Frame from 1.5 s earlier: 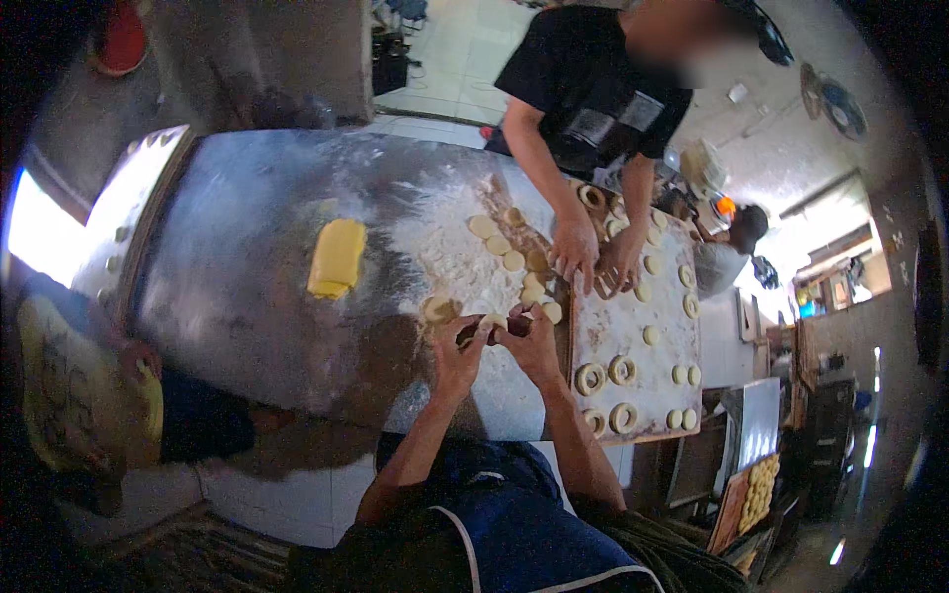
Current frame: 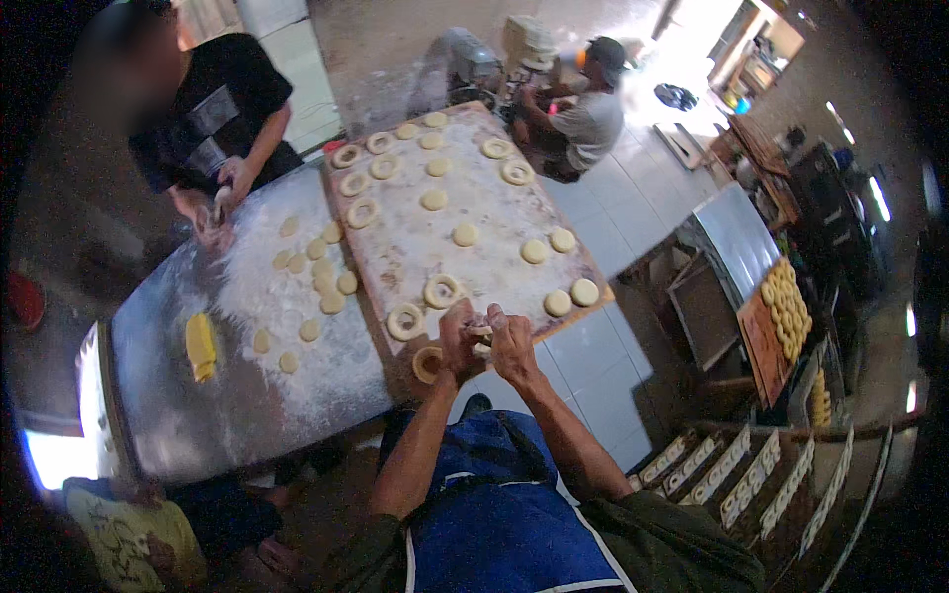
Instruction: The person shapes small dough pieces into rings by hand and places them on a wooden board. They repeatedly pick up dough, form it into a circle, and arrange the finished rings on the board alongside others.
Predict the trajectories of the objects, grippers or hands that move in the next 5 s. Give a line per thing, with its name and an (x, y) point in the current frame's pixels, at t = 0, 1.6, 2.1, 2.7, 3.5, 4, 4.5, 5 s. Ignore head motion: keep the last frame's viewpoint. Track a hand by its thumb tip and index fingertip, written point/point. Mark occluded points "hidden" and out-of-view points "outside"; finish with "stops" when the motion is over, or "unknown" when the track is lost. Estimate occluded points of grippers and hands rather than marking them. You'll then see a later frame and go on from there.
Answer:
dough piece: (482, 335) (522, 323) stops
dough piece: (558, 302) (284, 345) (285, 331) (342, 326) (461, 306) (483, 309) (494, 294) (489, 283)
left hand: (484, 316)/(472, 325) (293, 343)/(284, 335) (286, 336)/(287, 330) (338, 337)/(326, 317) (434, 294)/(447, 295) (465, 289)/(474, 304) (464, 273)/(467, 279) (485, 276)/(476, 263)
right hand: (486, 323)/(488, 321) (495, 311)/(502, 299) (294, 336)/(297, 324) (351, 294)/(344, 309) (467, 276)/(469, 315) (499, 274)/(492, 312) (500, 286)/(507, 293) (525, 261)/(525, 246)

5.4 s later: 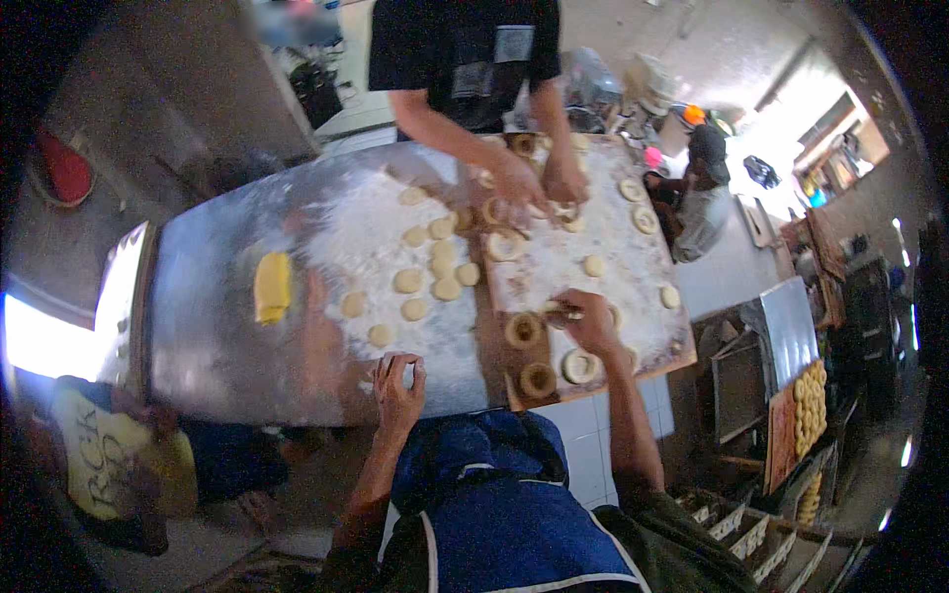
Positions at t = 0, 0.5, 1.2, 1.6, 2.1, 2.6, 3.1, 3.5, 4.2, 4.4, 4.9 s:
dough piece: (559, 308) (389, 308) (457, 307) (547, 315) (636, 341) (656, 355) stops
dough piece: (669, 296) (669, 296) (669, 296) (669, 296) (669, 296) (669, 296) (668, 296) (428, 335) (433, 339) (458, 338) (559, 322)
left hand: (424, 363)/(418, 359) (384, 317)/(376, 309) (441, 307)/(436, 293) (521, 290)/(532, 295) (630, 339)/(632, 324) (647, 334)/(640, 326) (513, 336)/(509, 324) (369, 359)/(364, 353) (423, 333)/(418, 316) (448, 349)/(439, 317) (539, 300)/(545, 313)
right hand: (549, 319)/(553, 306) (403, 305)/(413, 288) (485, 274)/(464, 295) (560, 291)/(539, 317) (651, 326)/(629, 352) (673, 352)/(685, 340) (658, 306)/(664, 300) (436, 333)/(434, 323) (428, 348)/(444, 316) (471, 312)/(463, 310) (580, 297)/(557, 332)

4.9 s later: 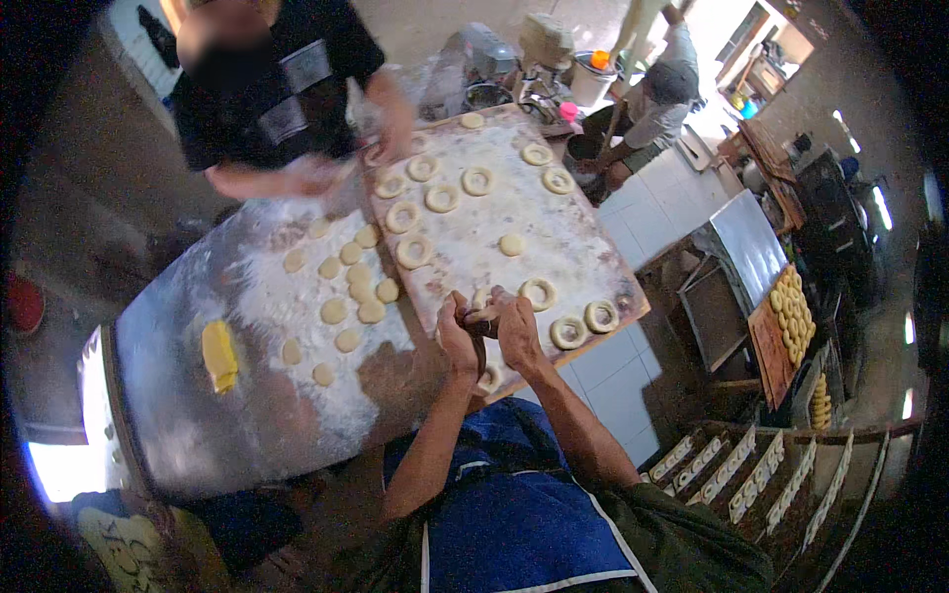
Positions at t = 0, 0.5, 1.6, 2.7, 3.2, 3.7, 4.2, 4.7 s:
dough piece: (482, 316) (593, 308) (627, 297) stops
dough piece: hidden hidden (372, 312) (356, 350) (440, 319) (542, 289) (574, 268) (573, 274)
left hand: (458, 299)/(469, 310) (596, 303)/(590, 298) (381, 313)/(363, 307) (352, 358)/(355, 339) (425, 309)/(426, 305) (528, 283)/(524, 281) (556, 256)/(545, 256) (508, 283)/(496, 265)
right hand: (497, 284)/(487, 324) (607, 291)/(592, 313) (607, 317)/(616, 299) (360, 361)/(352, 332) (437, 304)/(447, 323) (552, 267)/(546, 301) (579, 285)/(587, 271) (592, 303)/(595, 280)

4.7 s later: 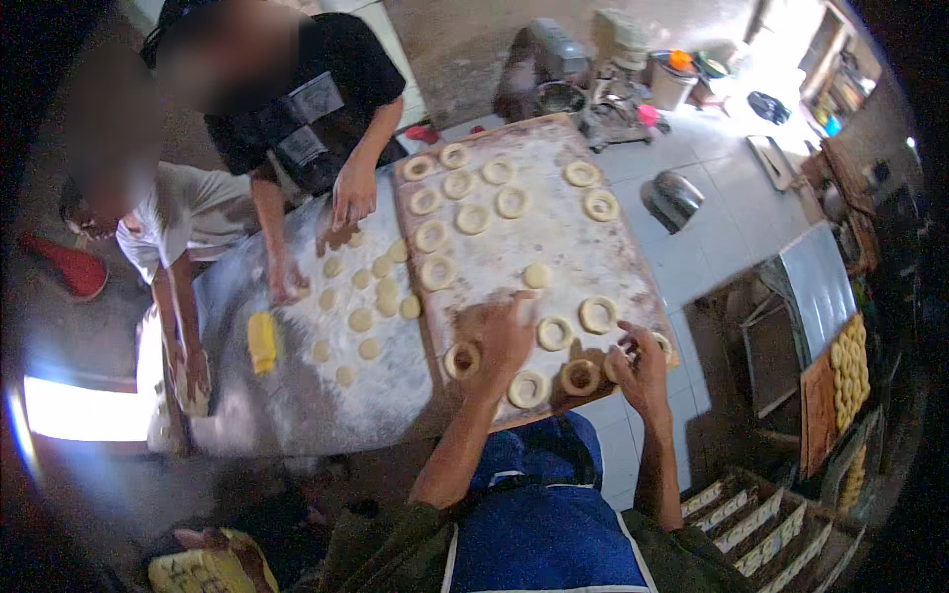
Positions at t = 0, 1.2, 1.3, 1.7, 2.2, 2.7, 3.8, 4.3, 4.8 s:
dough piece: hidden (398, 359) (401, 356) (522, 336) (618, 323) (638, 302) stops
dough piece: (537, 276) (537, 276) (537, 276) (537, 276) (537, 276) (537, 276) (369, 367) (353, 383) (384, 368)
left hand: (528, 316)/(518, 295) (392, 366)/(391, 344) (389, 362)/(388, 340) (506, 309)/(512, 312) (592, 290)/(588, 288) (627, 286)/(620, 276) (356, 404)/(354, 400) (356, 377)/(363, 370) (378, 379)/(373, 351)
right hand: (611, 351)/(620, 326) (417, 332)/(420, 344) (422, 330)/(427, 350) (535, 309)/(528, 342) (632, 309)/(621, 328) (653, 314)/(673, 299) (375, 365)/(381, 350) (366, 385)/(373, 357) (409, 335)/(409, 351)

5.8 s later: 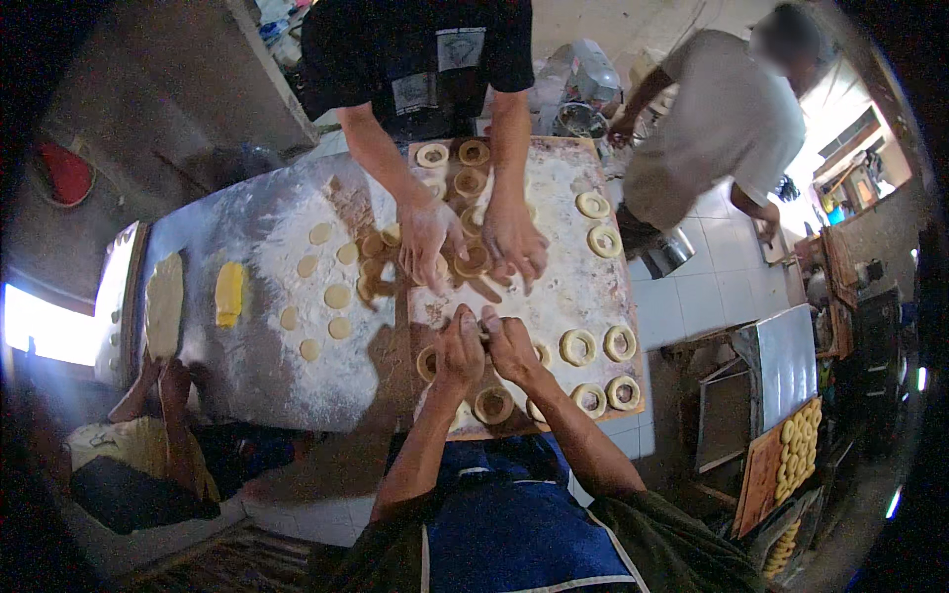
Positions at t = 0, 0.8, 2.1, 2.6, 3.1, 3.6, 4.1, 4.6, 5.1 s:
dough piece: (483, 329) (433, 315) stops
dough piece: (337, 295) (337, 295) (346, 340) (399, 331) (444, 316) (472, 311) (479, 297) stops
left hand: (459, 311)/(468, 315) (428, 310)/(419, 299) (335, 351)/(343, 337) (384, 317)/(387, 315) (417, 302)/(434, 306) (460, 302)/(449, 287) (462, 295)/(450, 286) (353, 338)/(345, 326) (336, 348)/(338, 339)
right hand: (483, 311)/(480, 334) (445, 337)/(454, 299) (368, 315)/(374, 315) (410, 304)/(407, 327) (460, 294)/(459, 333) (483, 297)/(480, 309) (490, 306)/(502, 281) (377, 343)/(383, 324) (340, 350)/(348, 331)

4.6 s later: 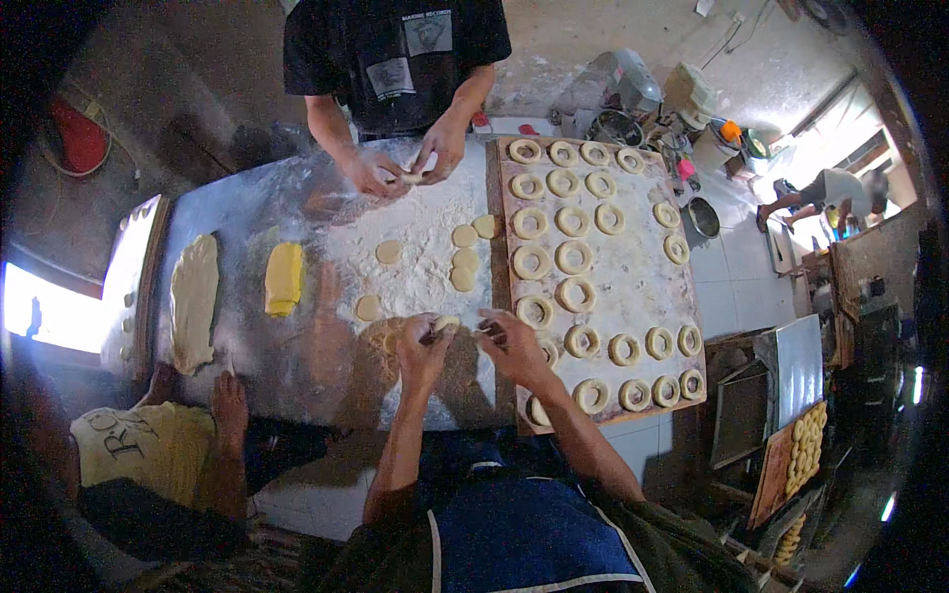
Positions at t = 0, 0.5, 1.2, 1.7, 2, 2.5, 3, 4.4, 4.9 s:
dough piece: (446, 323) (434, 336) (500, 335) (578, 325) (607, 325) (624, 323) (629, 295) (618, 298) (618, 298)
dough piece: (393, 342) (393, 342) (393, 342) (393, 342) (393, 342) (393, 342) (393, 342) (449, 346) (487, 331)
left hand: (445, 331)/(434, 318) (434, 341)/(431, 332) (475, 315)/(480, 314) (552, 303)/(563, 310) (582, 306)/(581, 304) (597, 310)/(592, 312) (591, 279)/(584, 267) (434, 354)/(430, 332) (464, 309)/(475, 326)
right hand: (481, 336)/(485, 317) (438, 344)/(445, 323) (521, 308)/(509, 332) (593, 303)/(571, 329) (620, 304)/(601, 337) (631, 311)/(620, 331) (630, 310)/(639, 287) (448, 332)/(443, 318) (500, 304)/(492, 335)

